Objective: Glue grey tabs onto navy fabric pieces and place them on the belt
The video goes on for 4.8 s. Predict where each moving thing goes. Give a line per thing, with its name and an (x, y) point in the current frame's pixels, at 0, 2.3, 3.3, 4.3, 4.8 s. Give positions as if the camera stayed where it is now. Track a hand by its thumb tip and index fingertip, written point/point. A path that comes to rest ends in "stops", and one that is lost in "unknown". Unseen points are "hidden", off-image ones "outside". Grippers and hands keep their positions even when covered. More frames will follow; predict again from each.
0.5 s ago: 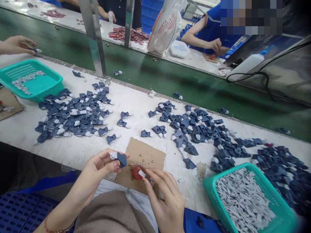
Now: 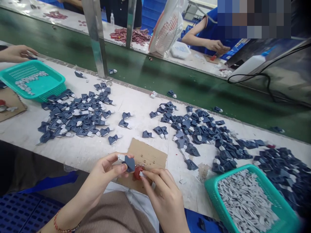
navy fabric piece: (128, 162) (134, 77) (115, 70) stops
navy fabric piece: (172, 95) (172, 95) (160, 95) (127, 161) (125, 164)
small grey tab: hidden hidden (235, 185) (153, 175) (139, 172)
left hand: (129, 162)/(131, 156) (144, 79)/(143, 76) (159, 92)/(153, 93) (128, 160)/(128, 156) (128, 165)/(129, 161)
right hand: (145, 178)/(141, 175) (274, 218)/(262, 212) (238, 190)/(238, 192) (157, 178)/(154, 176) (145, 175)/(139, 177)

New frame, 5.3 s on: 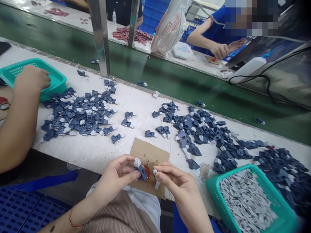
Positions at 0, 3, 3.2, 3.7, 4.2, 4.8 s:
navy fabric piece: (141, 169) (121, 69) stops
navy fabric piece: (142, 83) (213, 109) (231, 107) (186, 157) (147, 170) (142, 173)
small grey tab: hidden hidden hidden (240, 185) (181, 169) (181, 173)
left hand: (142, 171)/(139, 164) (189, 115)/(190, 113) (196, 114)/(190, 110) (178, 157)/(168, 155) (149, 174)/(143, 171) (146, 177)/(140, 174)
right hand: (156, 171)/(152, 171) (250, 199)/(240, 188) (250, 194)/(239, 187) (240, 183)/(239, 186) (184, 174)/(180, 170) (182, 180)/(180, 172)

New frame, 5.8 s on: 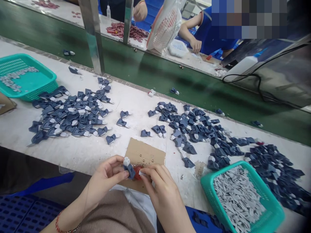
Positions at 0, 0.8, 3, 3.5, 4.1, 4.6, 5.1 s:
navy fabric piece: (129, 168) (141, 172) hidden hidden (115, 61) stops
navy fabric piece: (174, 91) (174, 91) hidden (141, 81) (144, 81) (150, 87) (158, 95)
navy fabric piece: (220, 112) (220, 112) (220, 112) (220, 112) (220, 112) (204, 71) (238, 86)
small grey tab: (141, 173) (150, 175) hidden hidden hidden hidden hidden
left hand: (131, 170)/(128, 164) (142, 176)/(137, 170) unknown
right hand: (147, 175)/(141, 176) (151, 175)/(149, 174) (230, 178)/(225, 178) (229, 178)/(225, 181) (231, 179)/(222, 180) (228, 179)/(221, 181) (223, 186)/(217, 184)

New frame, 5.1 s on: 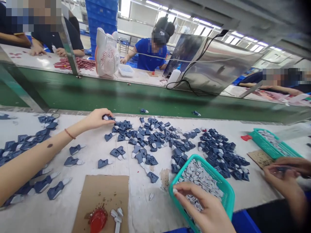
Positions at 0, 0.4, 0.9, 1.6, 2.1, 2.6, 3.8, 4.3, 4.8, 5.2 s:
navy fabric piece: (106, 118) (99, 138) (87, 174) (94, 201) (103, 204) (110, 204) (86, 135) (74, 98) (61, 96) (61, 96)
navy fabric piece: (111, 118) (100, 145) hidden hidden hidden hidden hidden hidden hidden hidden
navy fabric piece: (144, 111) (144, 111) (144, 111) (144, 111) (144, 111) (144, 111) (144, 111) (144, 111) (116, 112) (82, 114)
small grey tab: (175, 191) (135, 202) (134, 202) (92, 218) (90, 225) (88, 219) hidden hidden hidden hidden
left hand: (115, 121)/(113, 120) (114, 146)/(115, 139) (77, 174)/(88, 170) (65, 213)/(70, 209) (71, 222)/(79, 212) (78, 225)/(80, 217) (78, 138)/(78, 130) (81, 97)/(80, 96) unknown
right hand: (174, 191)/(172, 190) (138, 203)/(132, 206) (138, 206)/(134, 202) (99, 223)/(90, 227) (95, 223)/outside (86, 223)/(90, 220) unknown

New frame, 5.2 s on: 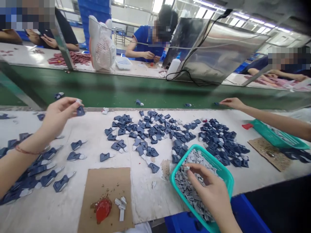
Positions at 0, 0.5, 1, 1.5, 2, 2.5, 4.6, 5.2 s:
navy fabric piece: (80, 109) (40, 218) outside outside outside (59, 227) hidden hidden
navy fabric piece: (139, 103) (139, 103) (139, 103) (139, 103) (139, 103) (139, 103) (139, 103) (101, 88)
small grey tab: (186, 168) (109, 205) (96, 210) (92, 215) (94, 213) (98, 207) hidden hidden
left hand: (82, 103)/(82, 104) (71, 183)/(78, 181) (55, 210)/(65, 203) (57, 213)/(67, 208) (67, 213)/(72, 208) (74, 217)/(79, 206) (86, 97)/(82, 99) (96, 93)/(92, 93)
right hand: (188, 169)/(184, 167) (117, 204)/(108, 204) (102, 215)/(94, 203) (99, 214)/(92, 216) (100, 210)/(95, 221) (101, 209)/(97, 219) (201, 179)/(197, 174) (191, 172)/(185, 172)

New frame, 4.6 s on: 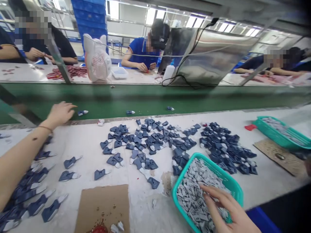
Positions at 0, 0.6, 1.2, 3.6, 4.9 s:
navy fabric piece: (83, 113) (86, 103) hidden outside outside
navy fabric piece: (130, 113) (130, 113) (115, 115) hidden hidden
small grey tab: hidden hidden hidden (141, 226) outside
left hand: (79, 110)/(76, 112) (89, 105)/(86, 106) (117, 116)/(115, 114) outside outside
right hand: (204, 194)/(199, 188) (193, 185)/(187, 185) (195, 189)/(192, 191) outside outside

